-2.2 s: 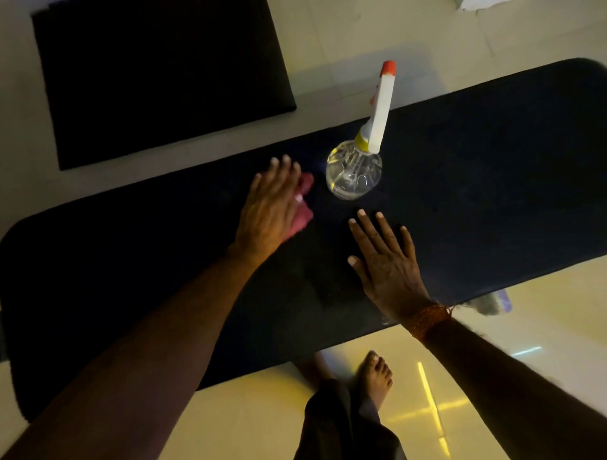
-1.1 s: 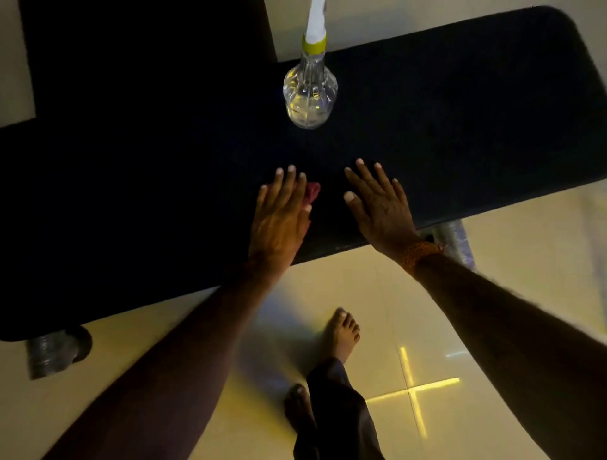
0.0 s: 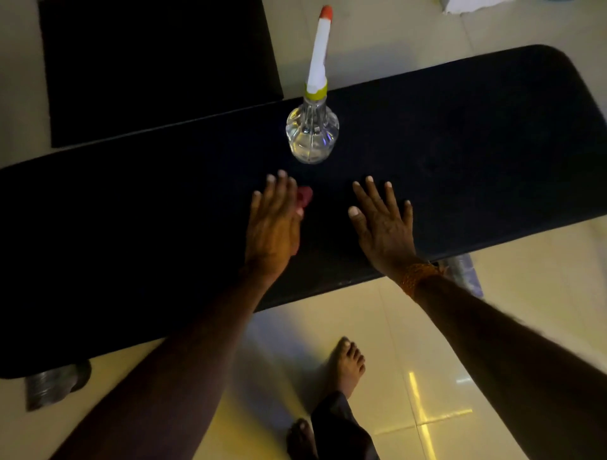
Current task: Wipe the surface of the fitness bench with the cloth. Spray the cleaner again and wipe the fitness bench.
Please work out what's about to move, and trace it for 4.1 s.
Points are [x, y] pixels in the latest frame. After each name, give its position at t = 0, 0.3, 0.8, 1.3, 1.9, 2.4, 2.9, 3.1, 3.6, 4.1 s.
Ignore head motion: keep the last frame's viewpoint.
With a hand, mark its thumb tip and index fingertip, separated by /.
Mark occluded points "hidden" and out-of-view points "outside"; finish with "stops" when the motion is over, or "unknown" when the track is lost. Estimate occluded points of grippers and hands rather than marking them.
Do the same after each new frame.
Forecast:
clear spray bottle with white trigger: [315, 104] [315, 104] [315, 104] [315, 104] [317, 108] [438, 127] [575, 138] [587, 133] [577, 125] [564, 146]
pink cleaning cloth: [292, 204] [293, 194] [272, 180] [285, 182] [282, 187] [263, 183] stops
left hand: [293, 206]/[284, 179] [296, 203]/[286, 174] [278, 166]/[265, 138] [296, 192]/[284, 145] [310, 193]/[286, 134] [361, 184]/[344, 130] [473, 160]/[469, 100] [483, 163]/[476, 98] [480, 166]/[478, 98] [498, 159]/[509, 88]
right hand: [355, 207]/[359, 183] [342, 207]/[351, 179] [331, 193]/[345, 165] [325, 191]/[344, 163] [294, 113]/[328, 74] [437, 86]/[441, 97] [606, 64]/[606, 59] outside [593, 62]/[598, 64] [582, 60]/[575, 81]

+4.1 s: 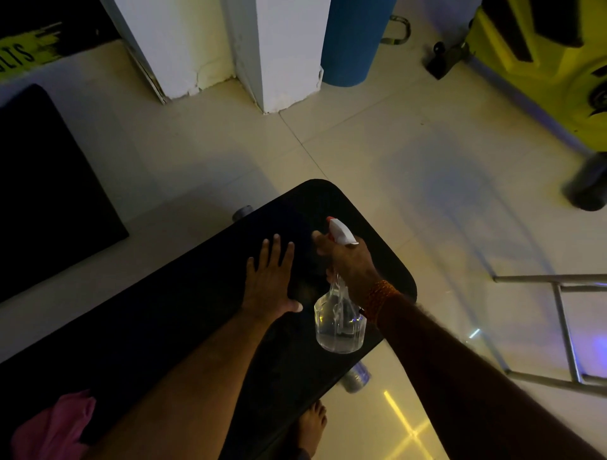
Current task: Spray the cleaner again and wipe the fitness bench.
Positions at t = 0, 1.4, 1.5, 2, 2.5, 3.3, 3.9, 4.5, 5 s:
clear spray bottle with white trigger: [340, 292] [333, 437] [320, 431] [260, 372] [295, 411] outside [199, 437] [80, 422] outside
pink cleaning cloth: [52, 429] [52, 429] [52, 429] [52, 429] [52, 429] [52, 429] [52, 429] [71, 434] outside
left hand: [303, 304]/[290, 239] [254, 387]/[242, 312] [241, 392]/[227, 317] [198, 400]/[158, 339] [195, 408]/[151, 358] outside outside/[97, 454] outside outside
right hand: [317, 232]/[329, 234] [304, 360]/[318, 346] [285, 354]/[297, 339] [189, 327]/[212, 317] [233, 372]/[249, 371] outside [94, 418]/[126, 402] outside outside

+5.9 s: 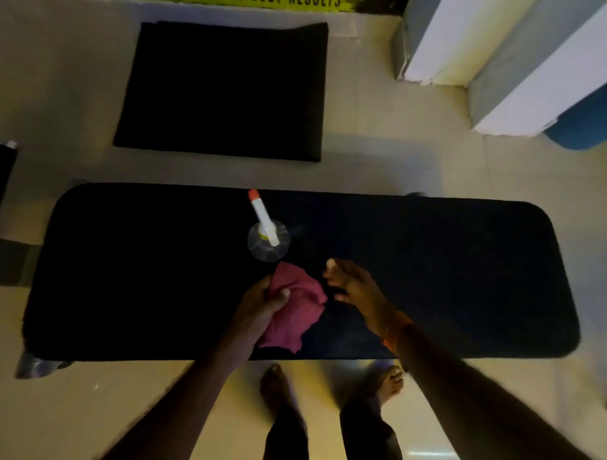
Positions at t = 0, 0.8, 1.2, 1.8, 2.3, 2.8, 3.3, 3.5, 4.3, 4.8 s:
pink cleaning cloth: [293, 307] [496, 267] [527, 244] [528, 231] [524, 246] [520, 265] [552, 307] [541, 312] [535, 295] [493, 305]
left hand: [292, 287]/[293, 276] [487, 265]/[479, 235] [497, 245]/[494, 202] [476, 275]/[483, 210] [478, 275]/[485, 211] [475, 277]/[483, 215] [470, 312]/[488, 247] [471, 312]/[489, 247] [466, 315]/[482, 254] [455, 316]/[467, 256]
right hand: [327, 264]/[321, 267] [520, 254]/[527, 241] [544, 229]/[569, 223] [517, 218]/[531, 203] [510, 244]/[522, 224] [500, 269]/[517, 253] [535, 303]/[556, 298] [529, 319]/[546, 307] [514, 295]/[534, 286] [477, 319]/[490, 300]

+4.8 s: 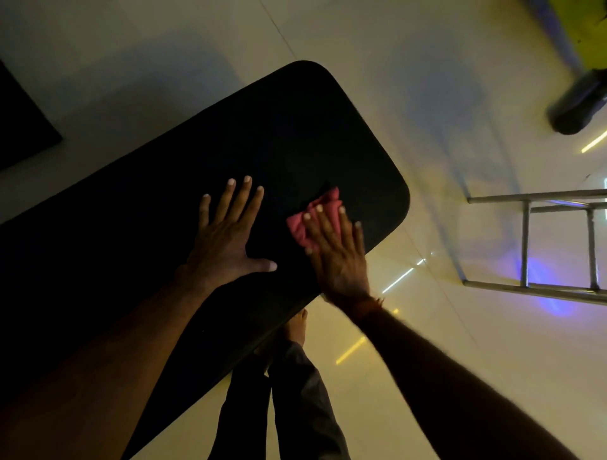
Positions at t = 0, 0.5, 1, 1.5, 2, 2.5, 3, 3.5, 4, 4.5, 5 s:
pink cleaning cloth: [318, 219] [287, 139] [206, 127] [205, 167] [304, 210] [272, 290] [258, 229] [136, 236] [96, 192] [73, 192] [105, 293]
left hand: [281, 266]/[257, 185] [239, 247]/[185, 171] [226, 252]/[156, 178] [219, 266]/[152, 189] [233, 324]/[188, 233] [237, 339]/[199, 254] [193, 355]/[143, 275] [161, 330]/[81, 267] [160, 330]/[73, 270] [142, 348]/[52, 308] [141, 389]/[47, 341]
right hand: [307, 249]/[312, 216] [270, 154]/[280, 122] [212, 149]/[195, 117] [213, 198]/[198, 164] [294, 234]/[303, 201] [261, 324]/[268, 287] [246, 252]/[257, 219] [154, 260]/[126, 232] [95, 225]/[73, 188] [83, 208]/[52, 173] [139, 309]/[100, 293]

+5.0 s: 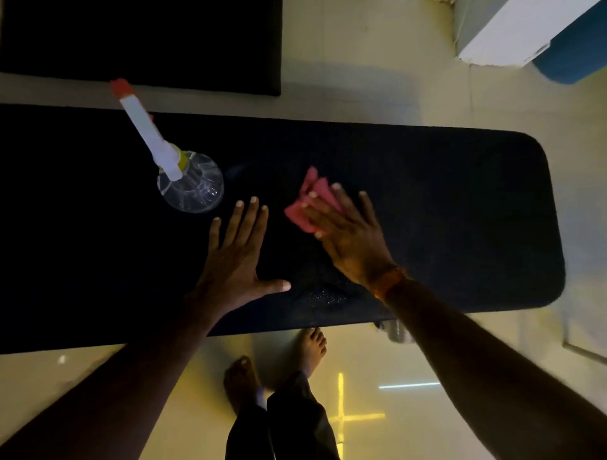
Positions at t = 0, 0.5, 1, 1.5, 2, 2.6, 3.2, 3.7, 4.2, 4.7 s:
pink cleaning cloth: [314, 201] [342, 250] [350, 280] [262, 263] [263, 189] [243, 145] [253, 224] [254, 263] [301, 285] [235, 289]
left hand: [292, 285]/[261, 207] [272, 325]/[256, 241] [252, 308]/[239, 250] [231, 292]/[212, 247] [242, 274]/[217, 234] [246, 260]/[215, 225] [235, 282]/[208, 241] [202, 307]/[186, 264] [181, 309]/[177, 268] [189, 305]/[177, 266]
right hand: [323, 228]/[312, 199] [324, 278]/[335, 245] [332, 306]/[349, 275] [264, 291]/[257, 260] [255, 216]/[253, 181] [244, 167]/[234, 135] [263, 253]/[247, 226] [246, 297]/[246, 264] [281, 305]/[296, 275] [234, 325]/[230, 292]

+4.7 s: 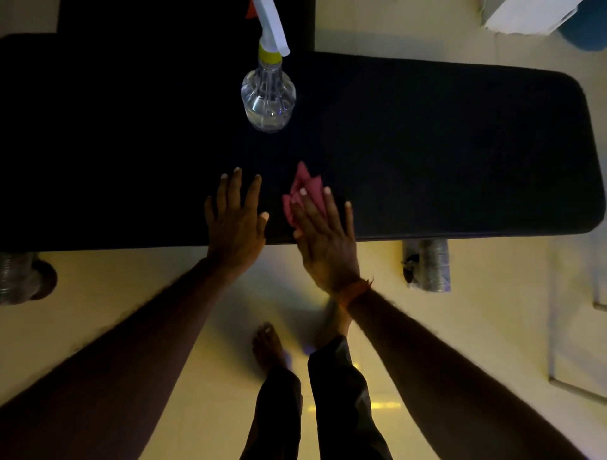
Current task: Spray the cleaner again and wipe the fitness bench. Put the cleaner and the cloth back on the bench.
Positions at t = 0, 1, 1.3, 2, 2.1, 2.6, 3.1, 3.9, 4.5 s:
clear spray bottle with white trigger: [269, 69] [269, 69] [269, 69] [269, 69] [269, 69] [269, 69] [269, 69] [338, 84] hidden
pink cleaning cloth: [304, 195] [373, 122] [433, 131] [334, 88] [326, 88] [335, 59] [356, 128] [513, 163] hidden
left hand: [263, 211]/[252, 175] [316, 183]/[298, 147] [341, 173]/[331, 135] [332, 180]/[302, 141] [331, 180]/[301, 140] [333, 179]/[301, 138] [325, 183]/[302, 148] [376, 71]/[360, 79] unknown
right hand: [302, 229]/[300, 198] [372, 149]/[372, 119] [419, 154]/[430, 127] [328, 112]/[322, 84] [322, 113]/[310, 89] [328, 80]/[324, 52] [359, 150]/[349, 129] [544, 122]/[491, 125] unknown

